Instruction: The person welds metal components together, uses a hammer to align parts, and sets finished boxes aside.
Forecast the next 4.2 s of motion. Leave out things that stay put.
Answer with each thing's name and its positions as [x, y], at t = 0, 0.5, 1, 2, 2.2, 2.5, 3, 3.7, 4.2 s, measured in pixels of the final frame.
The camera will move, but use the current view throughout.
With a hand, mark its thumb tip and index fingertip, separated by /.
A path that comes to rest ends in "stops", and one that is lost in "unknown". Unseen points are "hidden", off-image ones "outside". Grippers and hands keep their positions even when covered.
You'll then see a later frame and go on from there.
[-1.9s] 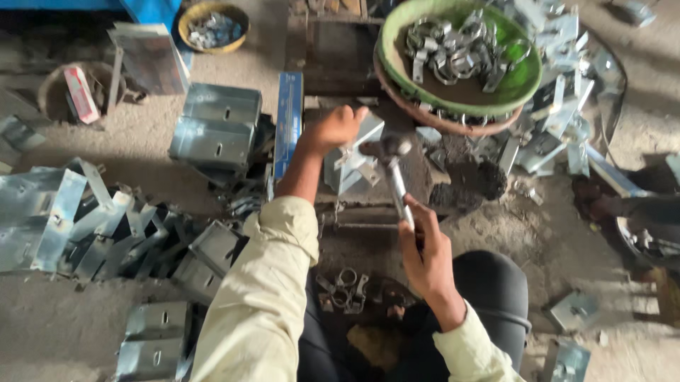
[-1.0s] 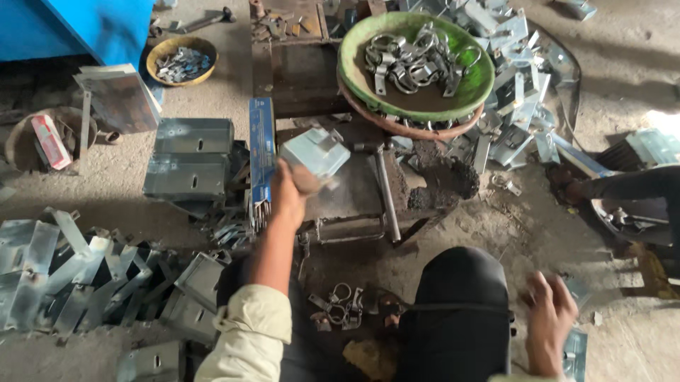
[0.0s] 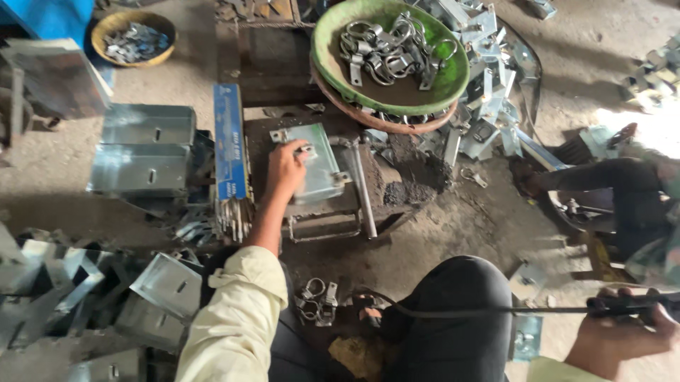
red and black welding electrode holder: [635, 308] [467, 240] [490, 240] [418, 242] [415, 242] [414, 240] stops
right hand: [664, 308]/[670, 296] [436, 260]/[482, 235] [448, 257]/[508, 243] [389, 267]/[433, 240] [386, 266]/[431, 240] [386, 266]/[429, 240] [384, 266]/[428, 238] stops

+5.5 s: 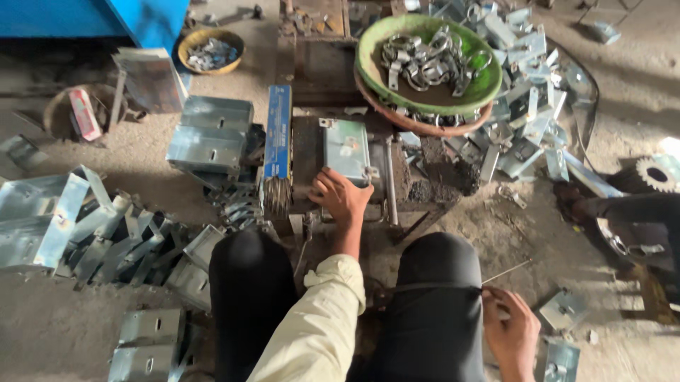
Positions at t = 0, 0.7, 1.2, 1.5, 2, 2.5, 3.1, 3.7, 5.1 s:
red and black welding electrode holder: hidden hidden hidden hidden hidden [538, 211] [423, 234] [448, 244] [442, 228]
galvanized metal box with ring: [346, 152] [346, 193] [367, 204] [361, 193] [347, 174] stops
left hand: [370, 183]/[324, 166] [301, 222]/[349, 215] [318, 223]/[372, 233] [313, 217]/[352, 216] [317, 198]/[308, 149] [324, 205]/[306, 177] [296, 191]/[286, 179] stops
right hand: [487, 293]/[487, 287] [347, 294]/[356, 249] [385, 188]/[412, 162] [456, 201]/[482, 189] [498, 318]/[460, 327] [569, 229]/[548, 204] [404, 260]/[431, 233] [414, 265]/[465, 241] [418, 254]/[455, 225]

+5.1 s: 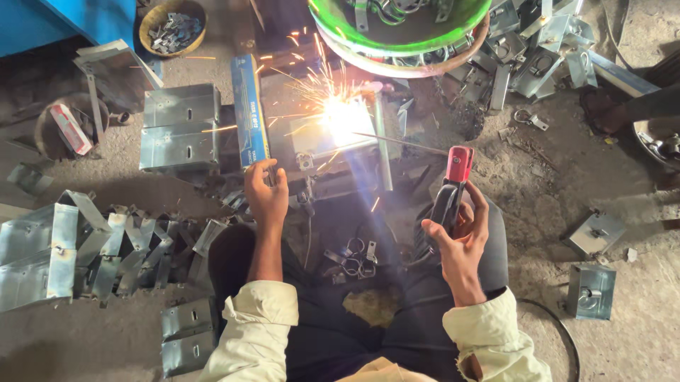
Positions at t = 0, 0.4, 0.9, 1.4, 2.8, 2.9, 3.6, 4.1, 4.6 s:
red and black welding electrode holder: [450, 191] [455, 192] [465, 188] [351, 242] [261, 229] [259, 231] [258, 242] [267, 236] [606, 217]
left hand: [281, 172]/[273, 163] [277, 175]/[270, 167] [273, 178]/[264, 170] [285, 180]/[278, 173] [253, 180]/[246, 176] [252, 180]/[246, 176] [250, 183]/[245, 178] [250, 182]/[244, 176] [319, 183]/[295, 146]
right hand: [426, 225]/[467, 185] [431, 224]/[471, 182] [449, 220]/[485, 180] [348, 296]/[364, 242] [307, 281]/[284, 222] [307, 282]/[283, 223] [313, 288]/[276, 237] [318, 285]/[287, 232] [601, 225]/[623, 202]

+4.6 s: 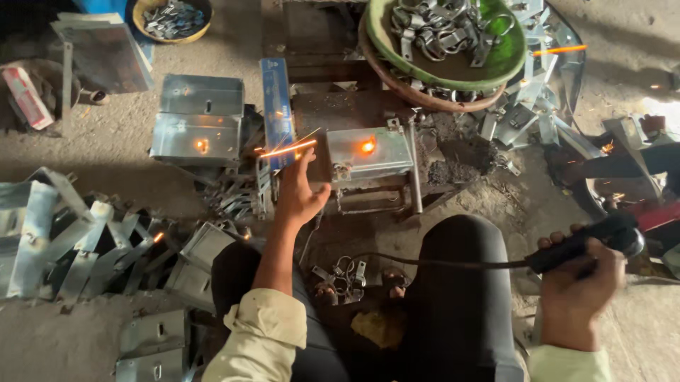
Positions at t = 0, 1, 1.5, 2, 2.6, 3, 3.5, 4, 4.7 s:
red and black welding electrode holder: [606, 236] [524, 260] stops
galvanized metal box with ring: [369, 153] [434, 178] [555, 281] [545, 291] [559, 313] stops
slotted galvanized metal box: [207, 246] [207, 246] [207, 246] [207, 246] [207, 246] [207, 246] [207, 246] [207, 246] [165, 243]
left hand: [329, 185]/[310, 144] [388, 193]/[385, 191] [502, 276]/[503, 246] [354, 252]/[357, 215] outside/[610, 360] outside/[554, 366] [174, 342]/[152, 344] [203, 306]/[192, 305] [139, 256]/[149, 256]
right hand: [590, 245]/[602, 228] [454, 271]/[461, 250] [550, 301]/[555, 297] [542, 278]/[538, 275] [414, 196]/[421, 175] [395, 205]/[400, 183] [396, 220]/[394, 210] [389, 218]/[384, 208] [391, 228]/[387, 216]

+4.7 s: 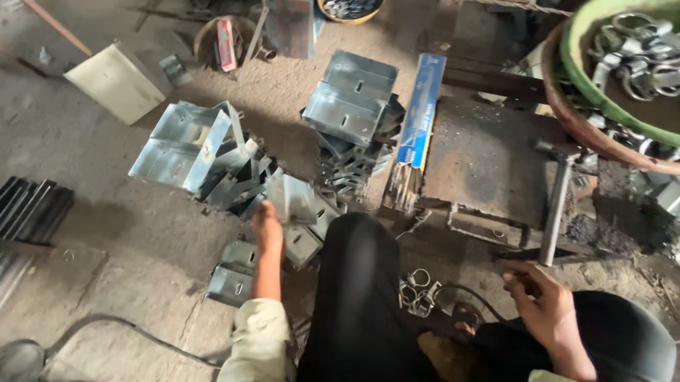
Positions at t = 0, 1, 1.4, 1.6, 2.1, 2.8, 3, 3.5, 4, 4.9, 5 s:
ball-peen hammer: [557, 206] [557, 206] [557, 206] [557, 206] [557, 206] [557, 206] [557, 206] [563, 196] [567, 219] [514, 243] [545, 237]
slotted galvanized metal box: [290, 199] [518, 175] [491, 203] [489, 216] [496, 210] [499, 210] [499, 210] [493, 206] [486, 208] stops
steel ring with bracket: hidden hidden hidden hidden [662, 121] [473, 200] [485, 201] [484, 208] [484, 220] [477, 216] [477, 222]
left hand: [267, 200]/[272, 203] [517, 239]/[524, 199] [508, 261]/[496, 239] [484, 274]/[478, 271] [516, 247]/[518, 219] [477, 193]/[473, 190] [496, 208]/[487, 200] [499, 254]/[494, 223] [482, 254]/[486, 240] [484, 263]/[486, 245] [484, 265]/[482, 246]
right hand: [508, 278]/[508, 264] [540, 275]/[540, 260] [648, 127]/outside [613, 105]/[662, 72] [678, 130]/outside [483, 231]/[481, 225] [488, 209]/[495, 199] [541, 203]/[565, 199] [544, 273]/[559, 260] [522, 282]/[540, 251] [531, 278]/[557, 245]

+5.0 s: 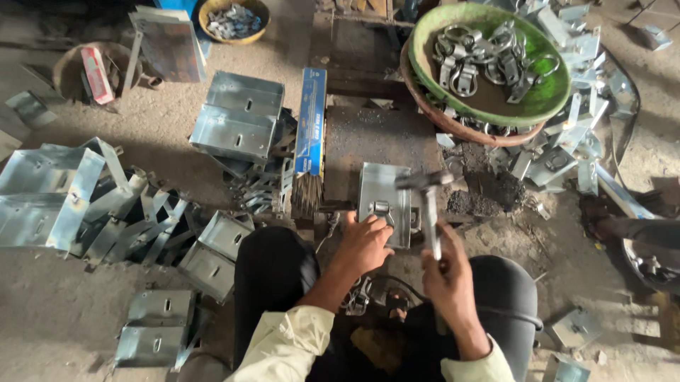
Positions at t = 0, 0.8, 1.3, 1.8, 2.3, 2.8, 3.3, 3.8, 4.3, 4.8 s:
ball-peen hammer: [430, 215] [492, 231] [426, 206] [425, 193] stops
red and black welding electrode holder: [542, 324] [542, 324] [542, 324] [542, 324] [542, 324] [546, 341] [653, 271] [489, 231] [469, 225] [465, 224]
slotted galvanized metal box: [385, 205] [379, 163] [379, 161] [369, 167] [379, 149] [370, 153] stops
left hand: [393, 252]/[388, 235] [387, 123]/[372, 144] [389, 124]/[373, 146] [370, 124]/[358, 145] [356, 178]/[352, 179] [368, 142]/[368, 137] stops
right hand: [426, 253]/[439, 220] [473, 267]/[501, 247] [420, 236]/[428, 215] [420, 210]/[432, 185] [601, 330]/[595, 332] [516, 331]/[529, 321] [665, 306]/[648, 279] [438, 259]/[498, 241] [427, 257]/[478, 235] [423, 253]/[474, 233]

